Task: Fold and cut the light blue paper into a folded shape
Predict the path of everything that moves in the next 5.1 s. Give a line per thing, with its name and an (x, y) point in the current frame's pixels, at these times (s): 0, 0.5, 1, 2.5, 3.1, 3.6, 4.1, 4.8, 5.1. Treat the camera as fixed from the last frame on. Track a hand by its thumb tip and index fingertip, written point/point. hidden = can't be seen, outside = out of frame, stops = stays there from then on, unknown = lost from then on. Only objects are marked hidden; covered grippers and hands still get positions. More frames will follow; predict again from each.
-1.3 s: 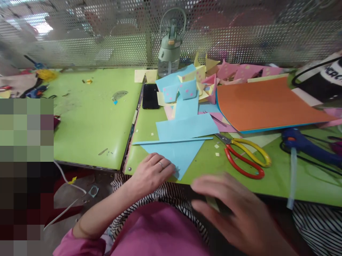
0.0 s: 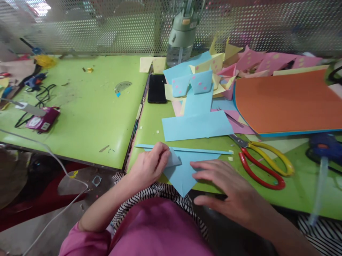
light blue paper triangle with folded edge: (183, 165) (182, 170) (183, 173) (183, 168) (183, 167) (182, 165) stops
left hand: (167, 151)/(166, 155) (178, 202)/(172, 172) (169, 184)/(174, 175) (173, 173)/(181, 169) (171, 169)/(180, 165) (172, 181)/(181, 173) (173, 191)/(180, 176) (180, 200)/(181, 176) (182, 201)/(182, 176)
right hand: (196, 190)/(196, 178) (200, 185)/(195, 184) (199, 185)/(196, 183) (193, 176)/(189, 170) (193, 173)/(189, 165) (192, 173)/(189, 168) (191, 179)/(188, 171) (188, 183)/(189, 171) (187, 184)/(188, 172)

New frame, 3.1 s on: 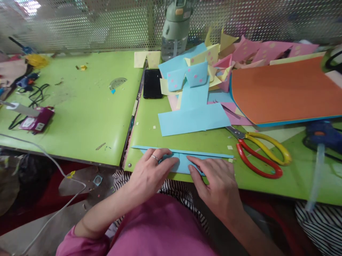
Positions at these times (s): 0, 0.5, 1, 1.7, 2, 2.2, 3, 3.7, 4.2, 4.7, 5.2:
light blue paper triangle with folded edge: (181, 161) (180, 158) (180, 159) (180, 159) (180, 158) (181, 158) (180, 157) (180, 157) (179, 157) (175, 156) (175, 156)
left hand: (169, 164)/(178, 159) (170, 175)/(179, 167) (172, 185)/(179, 170) (179, 193)/(180, 170) (181, 195)/(180, 170) (182, 196)/(180, 169) (184, 196)/(183, 164) (183, 197)/(183, 167) (175, 198)/(175, 168) (173, 198)/(172, 167) (175, 201)/(172, 167)
right hand: (191, 166)/(187, 158) (191, 166)/(187, 162) (190, 172)/(186, 164) (187, 177)/(187, 165) (186, 178)/(187, 165) (186, 178)/(187, 164) (185, 180)/(188, 164) (183, 182)/(187, 163) (179, 184)/(183, 166) (174, 183)/(179, 166) (172, 185)/(178, 167)

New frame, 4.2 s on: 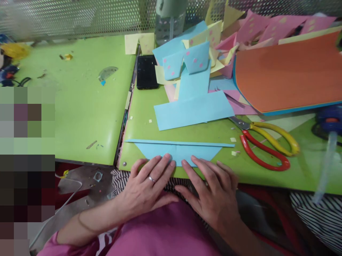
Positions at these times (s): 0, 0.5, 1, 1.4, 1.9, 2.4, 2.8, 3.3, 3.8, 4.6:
left hand: (175, 195)/(174, 164) (173, 196)/(170, 163) (175, 199)/(171, 163) (176, 200)/(171, 162) (178, 202)/(173, 160) (176, 200)/(175, 162) (178, 203)/(175, 162) (179, 205)/(177, 163) (177, 199)/(177, 162) (153, 187)/(143, 155)
right hand: (179, 180)/(182, 162) (173, 180)/(178, 161) (171, 181)/(178, 163) (172, 180)/(178, 162) (172, 180)/(177, 162) (172, 184)/(180, 163) (170, 185)/(181, 159) (174, 184)/(183, 159) (170, 192)/(177, 165) (167, 183)/(169, 163)

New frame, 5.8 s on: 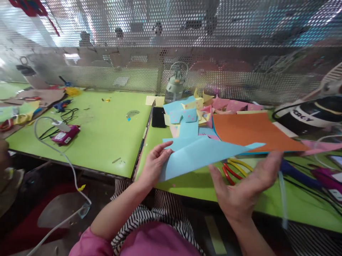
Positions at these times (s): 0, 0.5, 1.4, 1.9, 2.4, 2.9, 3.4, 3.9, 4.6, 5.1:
light blue paper triangle with folded edge: (197, 154) (189, 163) (197, 154) (190, 171) (184, 180) (188, 174) (184, 173) (181, 174) (178, 168) (181, 178)
left hand: (173, 148)/(173, 143) (182, 151)/(179, 159) (187, 151)/(184, 149) (187, 179)/(202, 177) (182, 187)/(194, 180) (200, 203)/(189, 165) (192, 196)/(180, 166) (168, 186)/(156, 156) (181, 187)/(181, 171) (180, 189)/(181, 175)
right hand: (207, 164)/(255, 150) (191, 167)/(188, 168) (200, 154)/(203, 162) (197, 157)/(189, 150) (205, 185)/(195, 177) (220, 191)/(203, 179) (182, 182)/(183, 165) (199, 187)/(203, 168) (182, 190)/(185, 171) (188, 191)/(186, 189)

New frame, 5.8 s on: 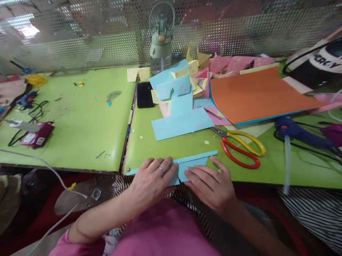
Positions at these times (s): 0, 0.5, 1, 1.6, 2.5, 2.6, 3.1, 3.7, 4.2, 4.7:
light blue paper triangle with folded edge: (177, 169) (177, 160) stops
left hand: (175, 182)/(177, 163) (186, 194)/(179, 162) (175, 163)/(176, 160) (173, 163)/(177, 160) (175, 162)/(176, 162) (176, 161)/(176, 162) (177, 158)/(177, 160) (179, 162)/(180, 163) stops
right hand: (186, 177)/(183, 173) (187, 170)/(184, 167) (185, 167)/(181, 164) (185, 166)/(185, 163) (197, 168)/(195, 159) (196, 168)/(196, 159) (185, 164)/(185, 164) (191, 170)/(185, 167) (198, 172)/(184, 170) (190, 179)/(186, 169)

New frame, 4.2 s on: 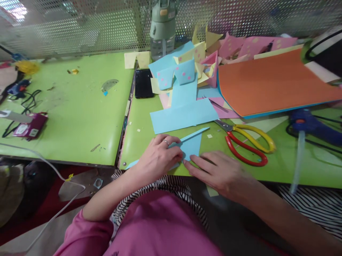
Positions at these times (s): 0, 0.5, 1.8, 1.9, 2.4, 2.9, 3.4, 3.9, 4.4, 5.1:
left hand: (181, 155)/(180, 157) (179, 155)/(178, 156) (177, 150)/(175, 148) (176, 150)/(175, 148) (171, 156)/(178, 150) (173, 150)/(175, 150) (176, 151)/(176, 150) (172, 151)/(178, 147) (174, 155)/(176, 137) (172, 159)/(177, 140)
right hand: (198, 168)/(184, 165) (190, 175)/(186, 164) (187, 153)/(187, 157) (187, 152)/(187, 156) (186, 154)/(187, 158) (186, 160)/(181, 157) (186, 154)/(186, 157) (186, 154)/(186, 156) (188, 157)/(187, 154) (185, 157)/(185, 156)

